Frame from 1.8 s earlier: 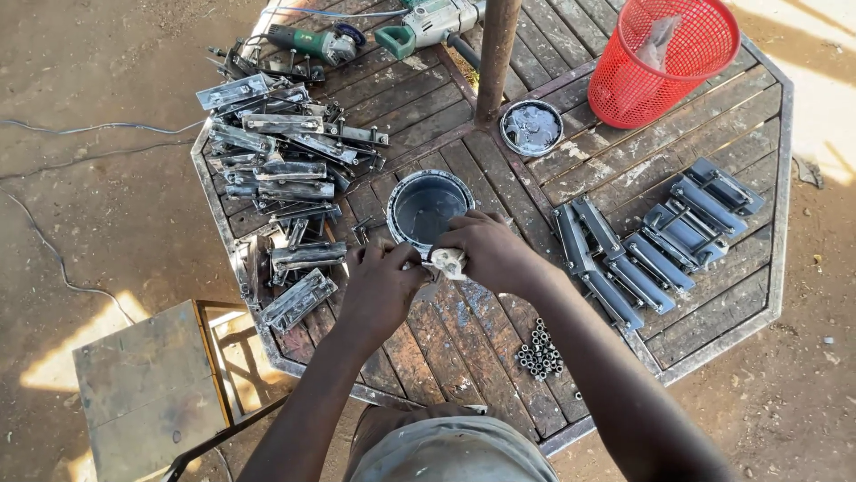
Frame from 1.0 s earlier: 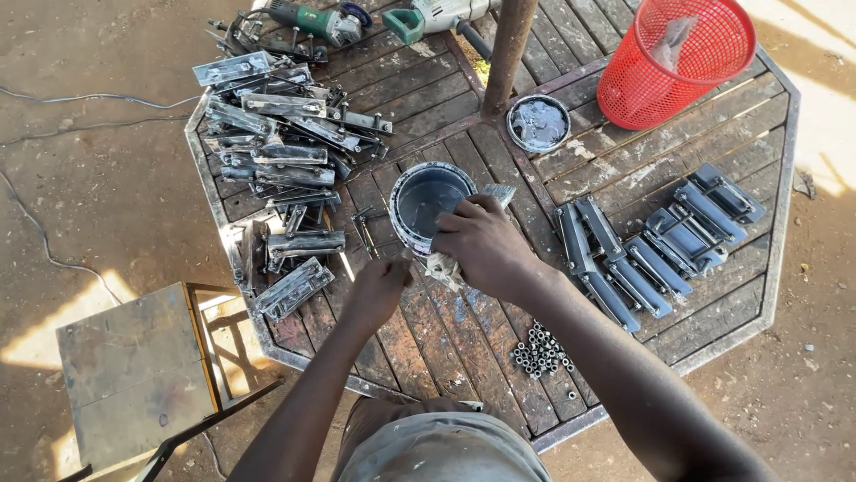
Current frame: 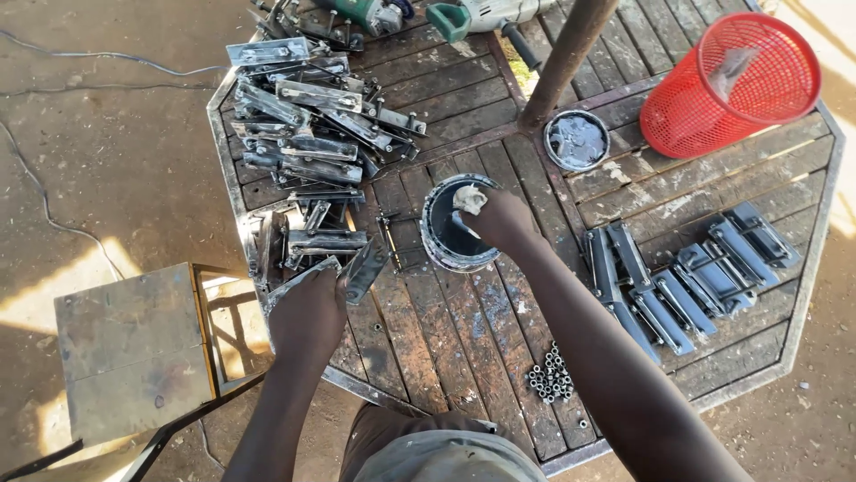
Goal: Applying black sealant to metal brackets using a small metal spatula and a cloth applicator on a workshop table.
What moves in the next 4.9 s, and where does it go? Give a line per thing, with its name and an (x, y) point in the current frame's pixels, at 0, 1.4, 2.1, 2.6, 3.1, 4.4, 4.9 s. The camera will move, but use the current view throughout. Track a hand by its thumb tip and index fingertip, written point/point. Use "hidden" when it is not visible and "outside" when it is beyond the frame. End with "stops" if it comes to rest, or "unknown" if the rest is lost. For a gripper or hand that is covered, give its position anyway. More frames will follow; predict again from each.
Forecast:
grey metal angle bracket: (362, 272) (463, 246) (462, 247) (464, 258) (471, 251) (475, 261) (473, 271)
paint-covered spatula with white rag around its handle: (468, 208) (510, 243) (517, 241) (515, 241) (544, 240) (591, 254) (573, 267)
left hand: (340, 282)/(335, 284) (418, 260)/(415, 289) (423, 264)/(419, 284) (423, 263)/(418, 283) (423, 260)/(422, 274) (431, 266)/(429, 274) (425, 259)/(440, 258)
right hand: (467, 212)/(479, 210) (506, 223)/(509, 215) (521, 218)/(524, 216) (512, 220)/(514, 218) (550, 219)/(551, 212) (602, 238)/(608, 230) (573, 261)/(574, 243)

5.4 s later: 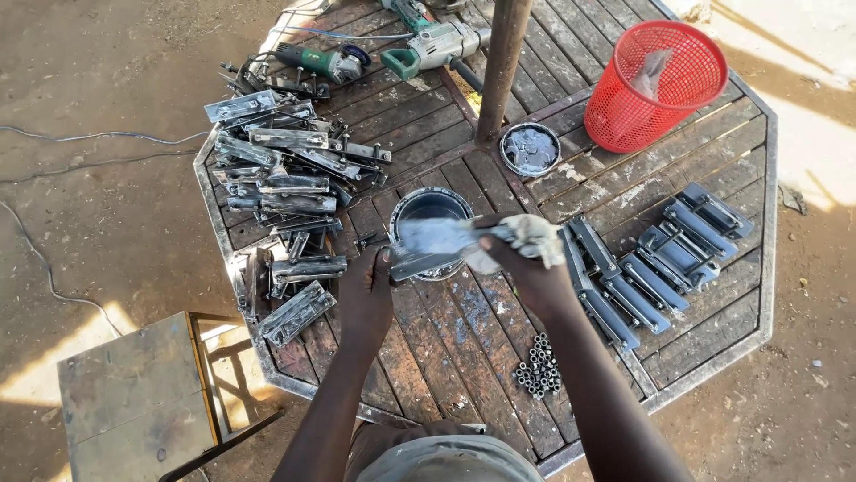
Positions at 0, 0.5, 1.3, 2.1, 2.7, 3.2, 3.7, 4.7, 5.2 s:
grey metal angle bracket: (424, 262) (434, 250) (443, 257) (432, 265) (439, 266) (441, 261) (403, 272) (379, 290) (362, 293)
paint-covered spatula with white rag around its handle: (487, 241) (520, 228) (521, 231) (485, 242) (490, 249) (514, 245) (526, 288) (502, 333) (465, 299)
left hand: (377, 252)/(392, 246) (377, 251)/(392, 265) (390, 250)/(406, 264) (385, 248)/(397, 264) (402, 260)/(404, 279) (388, 254)/(397, 261) (354, 277)/(363, 294) (352, 332)/(356, 336) (350, 345)/(347, 348)
right hand: (469, 239)/(471, 222) (503, 222)/(513, 213) (513, 221)/(520, 214) (475, 235)/(482, 233) (479, 228)/(486, 225) (500, 225)/(511, 221) (522, 280)/(531, 284) (500, 335)/(507, 329) (476, 297)/(470, 284)

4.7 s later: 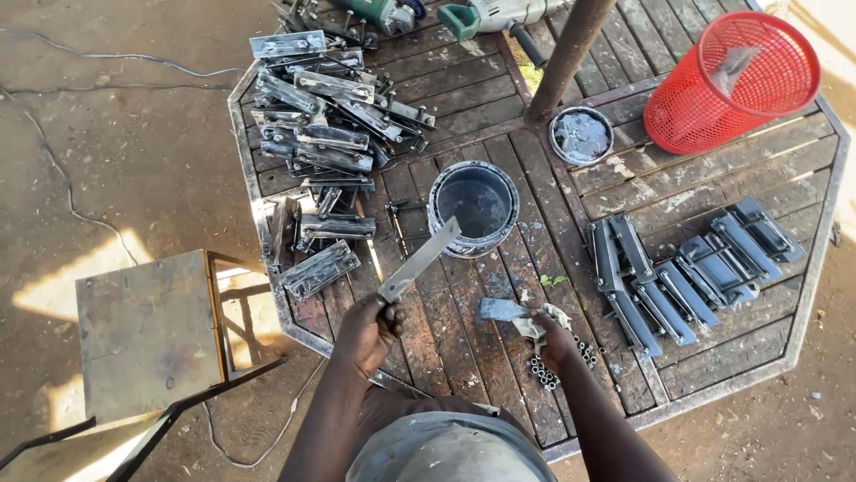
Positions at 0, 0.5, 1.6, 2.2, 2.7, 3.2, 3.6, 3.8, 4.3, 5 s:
grey metal angle bracket: (420, 260) (402, 260) (405, 272) (344, 268) (311, 257) (315, 255) (311, 250) (308, 233) (316, 200) (427, 183)
paint-covered spatula with white rag around its handle: (524, 319) (504, 282) (527, 274) (516, 313) (511, 307) stops
metal clamp strip with two long bolts: (399, 228) (399, 228) (399, 228) (399, 228) (399, 228) (399, 228) (397, 214) (386, 204) (400, 209) (493, 204)
left hand: (388, 297)/(392, 302) (384, 310)/(381, 313) (386, 319)/(378, 325) (339, 319)/(330, 324) (289, 298)/(302, 308) (306, 301)/(321, 290) (304, 294)/(310, 307) (309, 281)/(306, 285) (328, 266)/(325, 278) (432, 262)/(423, 265)
right hand: (524, 321)/(530, 316) (518, 281)/(515, 267) (532, 264)/(536, 268) (514, 305)/(533, 306) (506, 314)/(541, 316) (419, 259)/(425, 271) (392, 229)/(400, 233) (388, 215)/(393, 214) (410, 232)/(406, 232) (513, 222)/(502, 219)

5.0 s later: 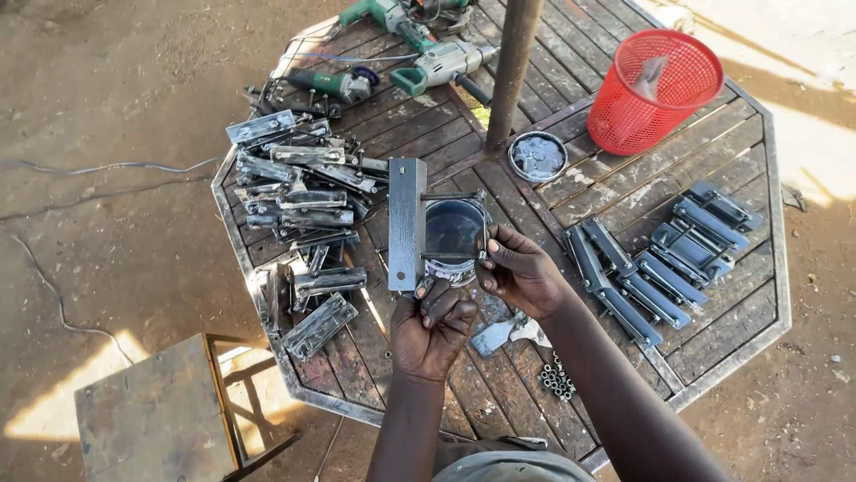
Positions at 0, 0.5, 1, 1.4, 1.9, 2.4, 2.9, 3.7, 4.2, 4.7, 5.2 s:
grey metal angle bracket: (405, 224) (428, 208) (460, 218) (478, 264) (458, 300) (446, 264) (430, 271) (413, 292) (388, 312) (381, 310) (398, 293)
paint-covered spatula with white rag around its handle: (511, 332) (511, 332) (511, 332) (511, 332) (511, 332) (511, 332) (511, 332) (511, 332) (505, 325) (503, 333) (497, 297)
metal clamp strip with two long bolts: (468, 230) (492, 216) (480, 221) (493, 230) hidden hidden hidden hidden hidden hidden hidden
left hand: (423, 293)/(416, 298) (440, 279)/(432, 280) (471, 285)/(459, 287) (462, 307)/(454, 312) (425, 290)/(431, 308) (428, 311)/(453, 323) (429, 302)/(446, 309) (436, 284)/(441, 308) (400, 322)/(400, 351) (385, 315)/(379, 350) (418, 292)/(361, 296)
right hand: (489, 243)/(478, 242) (508, 235)/(498, 232) (480, 236)/(492, 235) (497, 204)/(488, 193) (475, 287)/(485, 286) (457, 261)/(453, 281) (444, 269)/(432, 283) (423, 308)/(413, 311) (505, 322)/(497, 306) (515, 329)/(509, 312) (499, 275)/(503, 282)

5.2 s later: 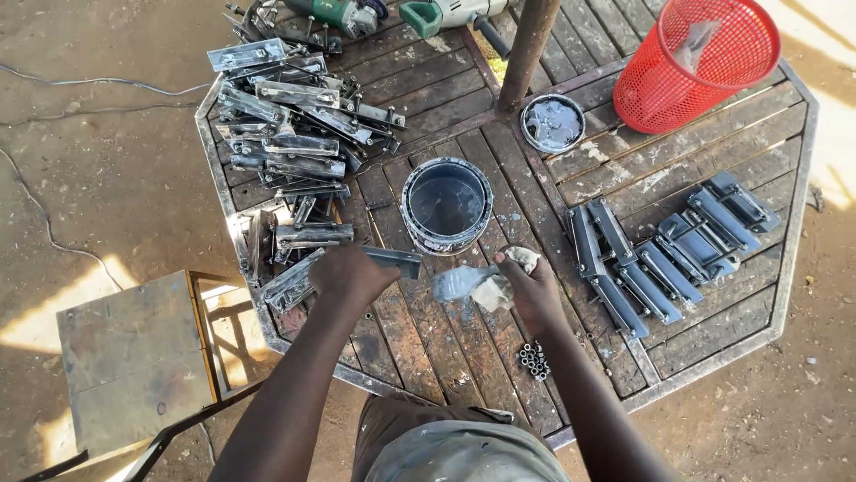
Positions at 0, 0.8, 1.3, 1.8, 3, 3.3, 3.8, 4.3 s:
grey metal angle bracket: (385, 262) (412, 264) (402, 264) (374, 264) (354, 251) (358, 251) (362, 251) (353, 239)
paint-covered spatula with white rag around its handle: (488, 281) (469, 293) (503, 286) (507, 286) (455, 248) (456, 242) (456, 242) (466, 231)
metal clamp strip with two long bolts: hidden hidden hidden hidden (374, 276) (376, 270) (378, 265) (380, 259)
left hand: (406, 264)/(346, 260) (425, 269)/(366, 255) (409, 267)/(360, 257) (365, 269)/(362, 281) (347, 269)/(363, 291) (349, 263)/(365, 278) (358, 248)/(367, 273) (344, 246)/(364, 266)
right hand: (494, 259)/(498, 267) (480, 277)/(483, 278) (511, 272)/(514, 272) (525, 251)/(521, 259) (439, 208)/(437, 219) (451, 193)/(441, 211) (444, 196)/(446, 212) (462, 205)/(476, 205)

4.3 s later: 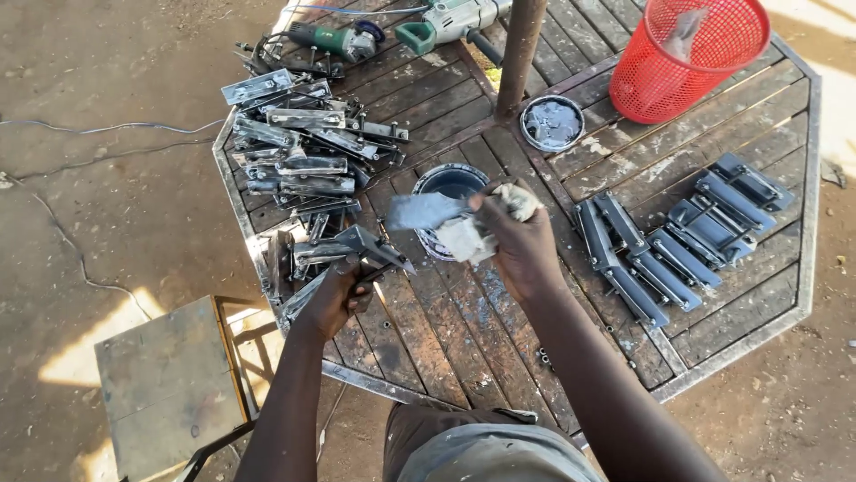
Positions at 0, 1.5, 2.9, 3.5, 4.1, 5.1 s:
grey metal angle bracket: (364, 246) (377, 237) (381, 266) (321, 228) (352, 216) (334, 203)
paint-covered spatula with white rag around its handle: (461, 218) (438, 203) (475, 325) (427, 304) (434, 305) (456, 310)
left hand: (355, 254)/(376, 272) (371, 247)/(372, 268) (351, 305)/(354, 321) (308, 227)/(307, 247) (336, 213)/(332, 220) (325, 200)/(302, 213)
right hand: (460, 199)/(474, 199) (428, 179)/(441, 195) (497, 312)/(480, 323) (451, 291)/(439, 303) (457, 293)/(452, 306) (474, 296)/(468, 313)

